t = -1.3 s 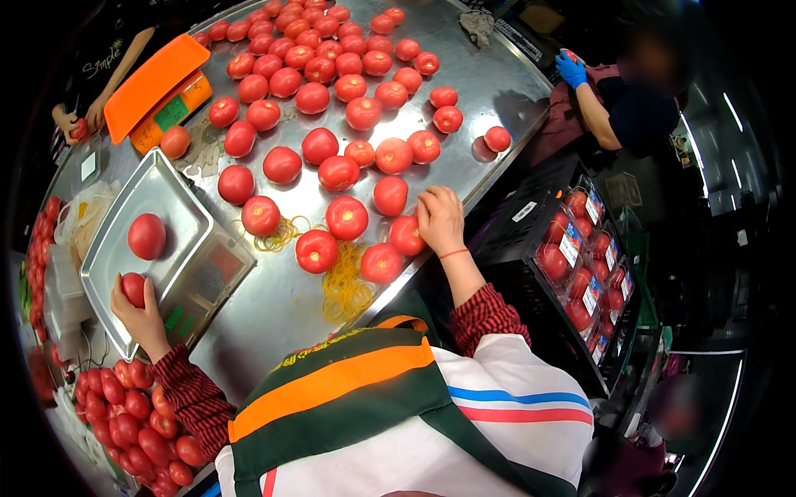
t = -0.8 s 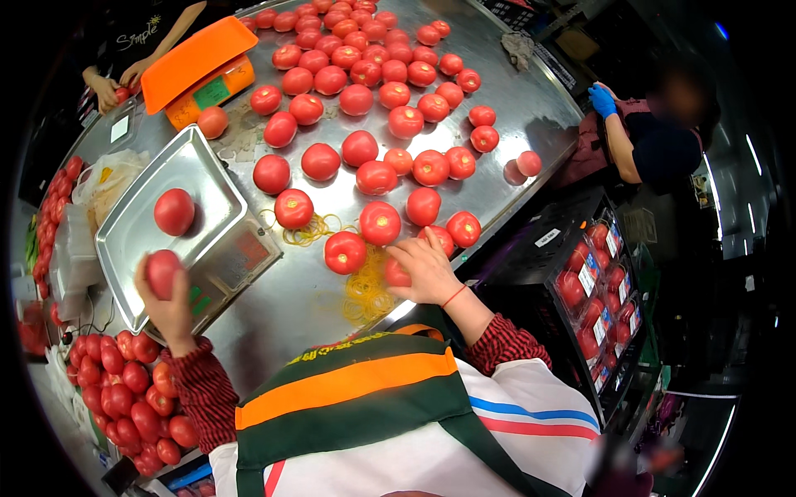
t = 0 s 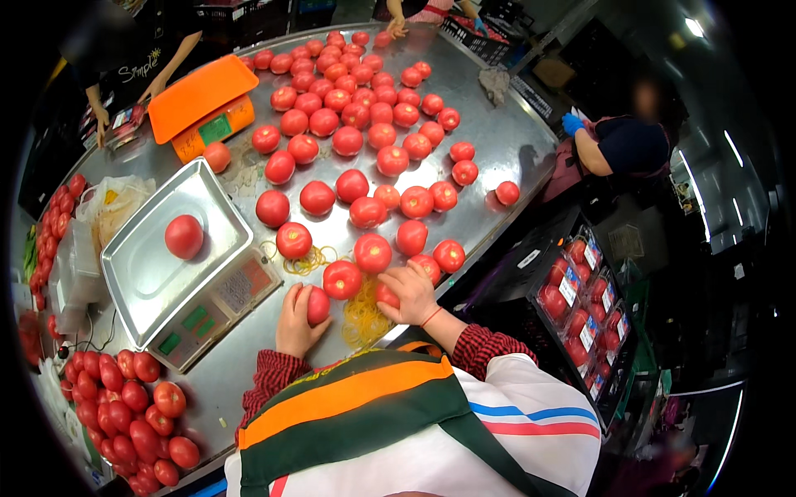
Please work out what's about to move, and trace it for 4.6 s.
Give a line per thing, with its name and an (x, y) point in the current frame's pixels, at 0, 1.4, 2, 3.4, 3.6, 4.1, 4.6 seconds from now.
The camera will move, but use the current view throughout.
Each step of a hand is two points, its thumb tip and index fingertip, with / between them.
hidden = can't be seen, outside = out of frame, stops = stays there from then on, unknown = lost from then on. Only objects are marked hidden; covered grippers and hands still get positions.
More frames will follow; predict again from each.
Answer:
red tomato: (315, 304) (293, 309) (296, 310) (292, 315) (291, 312) (294, 303) (296, 298)
red tomato: (448, 119) (448, 119) (448, 119) (446, 117) (442, 115) (394, 152) (366, 189)
left hand: (327, 320)/(309, 287) (309, 326)/(275, 296) (311, 325)/(277, 296) (306, 332)/(272, 301) (305, 329)/(273, 298) (306, 320)/(276, 289) (309, 312)/(280, 286)
right hand: (383, 302)/(383, 276) (389, 103)/(395, 104) (356, 111)/(358, 115) (439, 104)/(447, 97) (432, 123)/(443, 113) (379, 157)/(375, 152) (388, 222)/(376, 197)

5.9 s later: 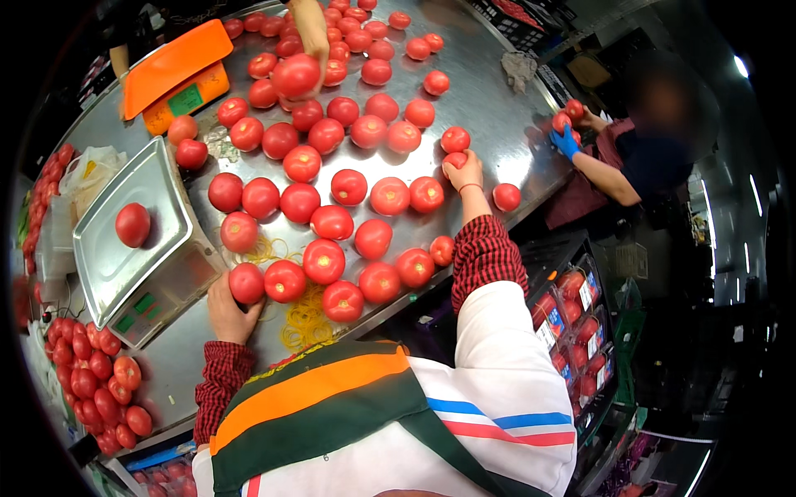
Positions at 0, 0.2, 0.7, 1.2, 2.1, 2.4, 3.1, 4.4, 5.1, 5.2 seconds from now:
red tomato: (455, 163) (451, 157) (324, 233) (264, 294) (258, 318) (144, 288) (115, 271) stops
left hand: (259, 299)/(228, 270) (261, 298)/(229, 269) (278, 311)/(237, 269) (288, 309)/(239, 261) (233, 296)/(259, 293) (138, 286)/(131, 268) (238, 305)/(216, 283) (247, 311)/(228, 285) (245, 308)/(227, 281) (245, 306)/(228, 279)
right hand: (444, 164)/(465, 151) (456, 144)/(461, 147) (334, 211)/(306, 226) (268, 319)/(267, 256) (277, 317)/(287, 327) (284, 321)/(286, 325) (313, 249)/(314, 246) (302, 197)/(310, 197) (299, 208)/(305, 207) (300, 212)/(306, 211)

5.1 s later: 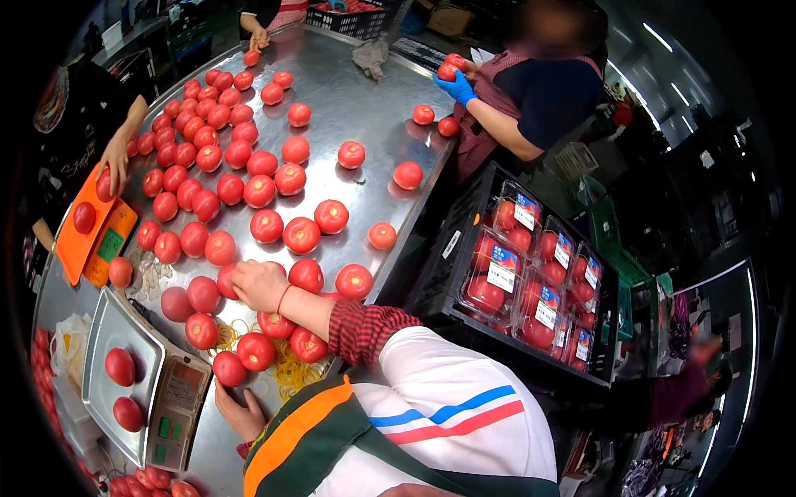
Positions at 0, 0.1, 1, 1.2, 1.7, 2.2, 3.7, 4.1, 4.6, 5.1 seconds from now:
red tomato: (298, 114) (298, 114) (298, 114) (298, 114) (298, 114) (298, 114) hidden (299, 121) (317, 143) (285, 247)
left hand: (244, 394)/(217, 379) (244, 392)/(217, 377) (240, 392)/(212, 377) (240, 391)/(214, 376) (242, 393)/(216, 379) (244, 394)/(217, 379) (243, 405)/(224, 394) (245, 406)/(227, 394) (239, 399)/(220, 388) (245, 387)/(227, 376)
right hand: (236, 289)/(240, 285) (238, 292)/(242, 288) (240, 295)/(244, 292) (241, 295)/(246, 292) (242, 298)/(246, 295) (239, 299)/(241, 296) (283, 121)/(288, 103) (298, 130)/(300, 114) (307, 151)/(324, 135) (278, 245)/(289, 224)

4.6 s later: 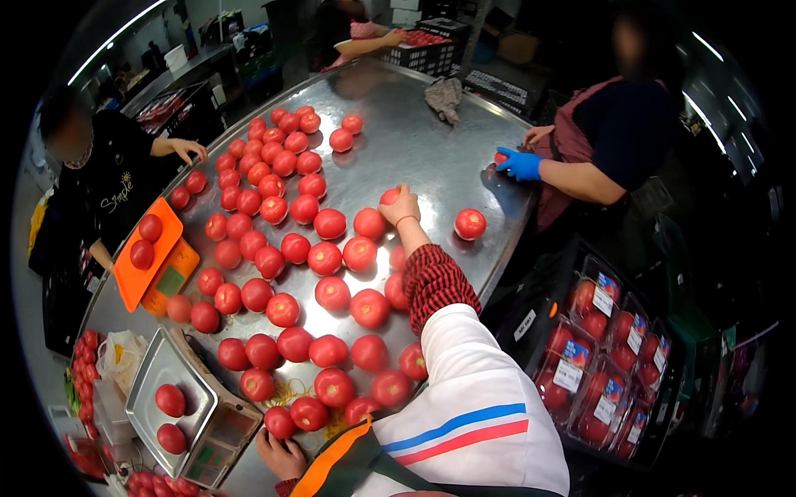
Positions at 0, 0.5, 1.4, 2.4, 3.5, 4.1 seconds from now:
red tomato: (392, 199) (350, 323) (342, 325) stops
left hand: (286, 441)/(270, 428) (294, 431)/(278, 420) (292, 439)/(281, 430) (291, 449)/(287, 442) (296, 444)/(290, 438) (292, 443)/(281, 433)
right hand: (381, 206)/(400, 188) (344, 313)/(357, 291) (350, 311)/(358, 288) (385, 234)/(392, 214) (398, 288)/(405, 267) (465, 355)/(463, 337)

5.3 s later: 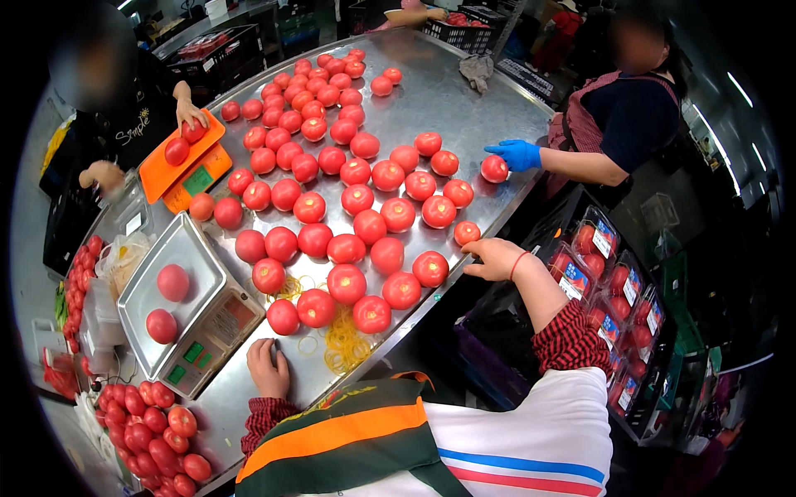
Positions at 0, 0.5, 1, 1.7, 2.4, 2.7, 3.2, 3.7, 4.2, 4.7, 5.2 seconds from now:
red tomato: (284, 317) (284, 317) (284, 317) (276, 317) (276, 332) (286, 333) (285, 332) (288, 331) (287, 332) (283, 333) hidden

